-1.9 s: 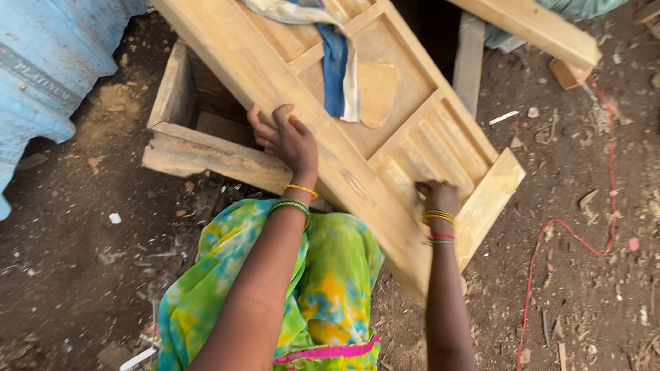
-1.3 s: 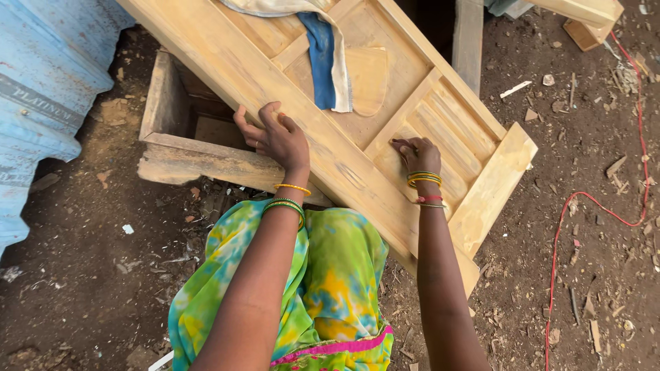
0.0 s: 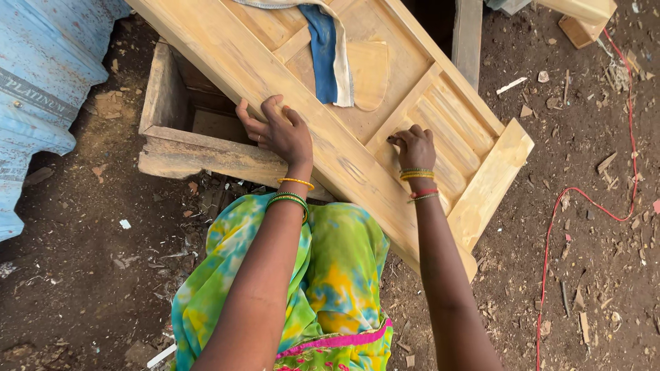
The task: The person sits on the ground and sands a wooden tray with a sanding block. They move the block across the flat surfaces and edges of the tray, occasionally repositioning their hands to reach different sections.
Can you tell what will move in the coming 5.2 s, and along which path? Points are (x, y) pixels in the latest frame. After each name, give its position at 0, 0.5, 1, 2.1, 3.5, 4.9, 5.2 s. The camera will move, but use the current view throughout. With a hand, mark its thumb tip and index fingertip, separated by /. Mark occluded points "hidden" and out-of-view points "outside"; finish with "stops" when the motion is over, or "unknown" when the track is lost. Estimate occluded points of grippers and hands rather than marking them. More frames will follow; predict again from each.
small folded piece of dark sandpaper: (394, 140) (388, 144) (390, 149) (389, 156) (417, 170) hidden hidden
right hand: (396, 141)/(396, 140) (392, 151)/(391, 148) (394, 150)/(395, 149) (392, 152)/(392, 150) (421, 172)/(420, 176) (452, 191)/(455, 197) (453, 191)/(456, 194)

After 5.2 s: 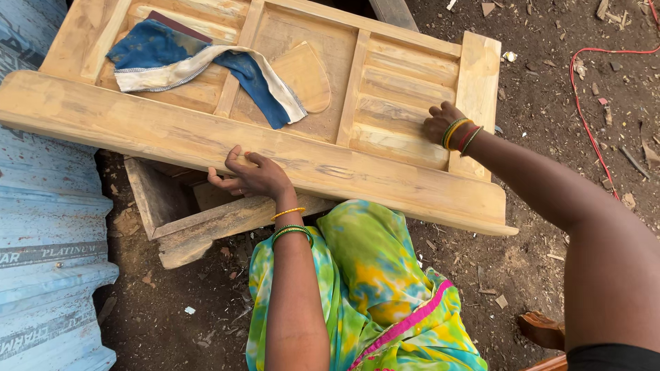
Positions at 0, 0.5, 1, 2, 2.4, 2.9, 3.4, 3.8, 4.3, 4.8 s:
small folded piece of dark sandpaper: hidden hidden hidden (384, 128) (406, 136) (393, 147) (376, 121) (393, 123) (435, 124) (426, 124)
left hand: (249, 156)/(238, 151) (248, 156)/(239, 153) (250, 158)/(240, 152) (249, 161)/(235, 156) (243, 167)/(234, 158) (242, 174)/(236, 165) (240, 172)/(235, 164) (243, 170)/(239, 162) stops
right hand: (440, 138)/(444, 138) (443, 146)/(448, 142) (442, 144)/(452, 144) (379, 134)/(385, 133) (413, 139)/(410, 141) (400, 145)/(394, 148) (375, 124)/(370, 118) (387, 125)/(387, 119) (431, 121)/(437, 126) (429, 121)/(421, 115)

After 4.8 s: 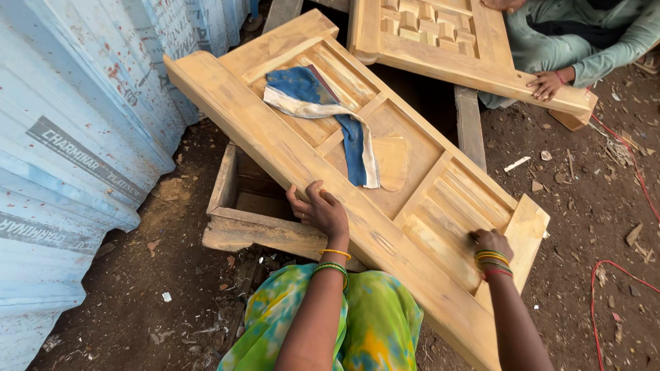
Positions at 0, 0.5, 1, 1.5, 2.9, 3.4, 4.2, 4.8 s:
small folded piece of dark sandpaper: (473, 237) (428, 198) hidden hidden (484, 239) (489, 237) (492, 233) (489, 246)
right hand: (478, 236)/(472, 228) (431, 200)/(431, 199) (481, 248)/(481, 248) (487, 247)/(488, 247) (485, 239)/(491, 242) (485, 243)/(492, 246) (488, 239)/(498, 242) (484, 245)/(497, 245)

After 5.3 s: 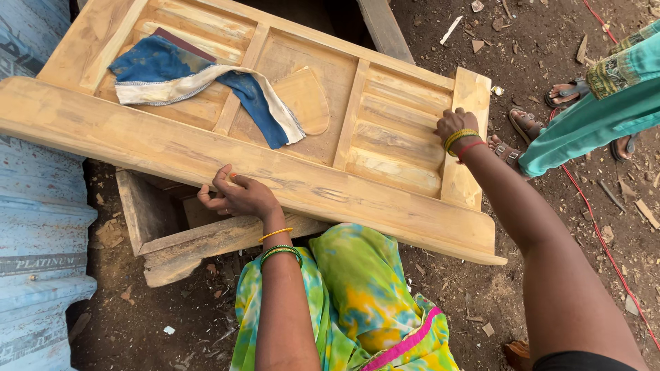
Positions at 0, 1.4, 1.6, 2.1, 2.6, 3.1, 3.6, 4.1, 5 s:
small folded piece of dark sandpaper: (437, 132) hidden (391, 113) (400, 118) (435, 130) (432, 123) (419, 124) (409, 129) (369, 116)
right hand: (436, 135)/(447, 130) (428, 131)/(426, 114) (398, 117)/(402, 111) (402, 108)/(407, 109) (434, 133)/(449, 113) (437, 122)/(439, 113) (422, 126)/(427, 122) (422, 127)/(421, 127) (377, 117)/(380, 117)

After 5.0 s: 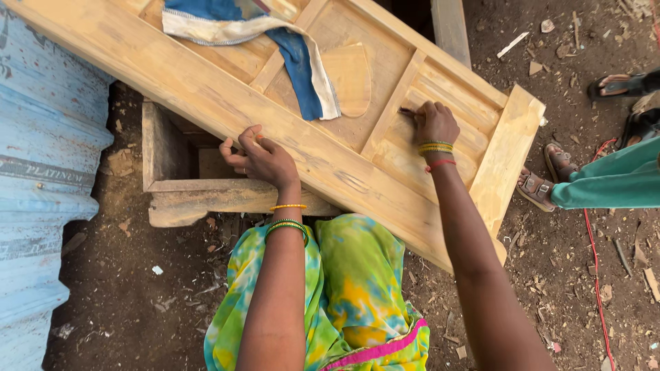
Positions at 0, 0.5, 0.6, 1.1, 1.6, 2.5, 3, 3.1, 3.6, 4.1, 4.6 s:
small folded piece of dark sandpaper: (408, 112) (414, 116) (406, 114) (424, 135) (458, 160) (433, 137) (464, 163) (460, 161) (453, 156) (400, 110) (451, 139)
left hand: (257, 139)/(255, 129) (260, 142)/(255, 131) (259, 143)/(254, 134) (261, 147)/(257, 139) (260, 145)/(256, 136) (270, 147)/(269, 139) (264, 147)/(263, 138) (264, 147)/(263, 138) (269, 140)/(268, 130) (262, 141)/(260, 133) (263, 139)/(261, 131)
right hand: (417, 116)/(420, 116) (423, 120)/(427, 119) (416, 122)/(418, 121) (428, 135)/(432, 129) (460, 155)/(460, 154) (430, 135)/(431, 133) (470, 163)/(469, 158) (460, 158)/(461, 152) (459, 158)/(455, 154) (403, 112)/(402, 113) (447, 135)/(450, 140)

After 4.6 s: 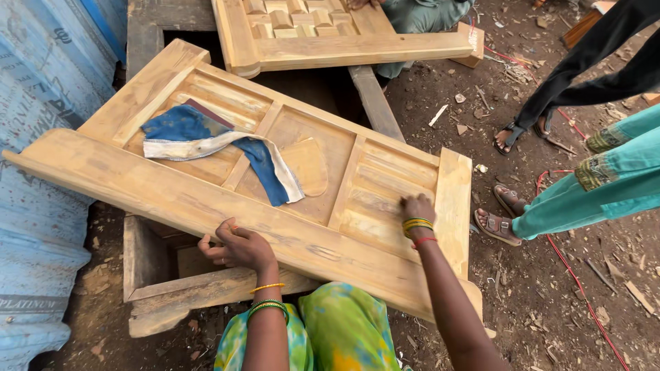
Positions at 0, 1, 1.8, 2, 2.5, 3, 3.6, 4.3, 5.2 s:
small folded piece of dark sandpaper: (404, 202) (381, 205) (425, 220) (430, 214) (438, 210) (433, 217) (392, 201) (362, 191) (360, 180)
right hand: (400, 199)/(404, 203) (378, 200)/(382, 197) (424, 221)/(431, 221) (425, 211)/(437, 214) (434, 210)/(438, 210) (429, 217)/(438, 219) (387, 202)/(396, 198) (366, 184)/(368, 186) (360, 183)/(356, 182)

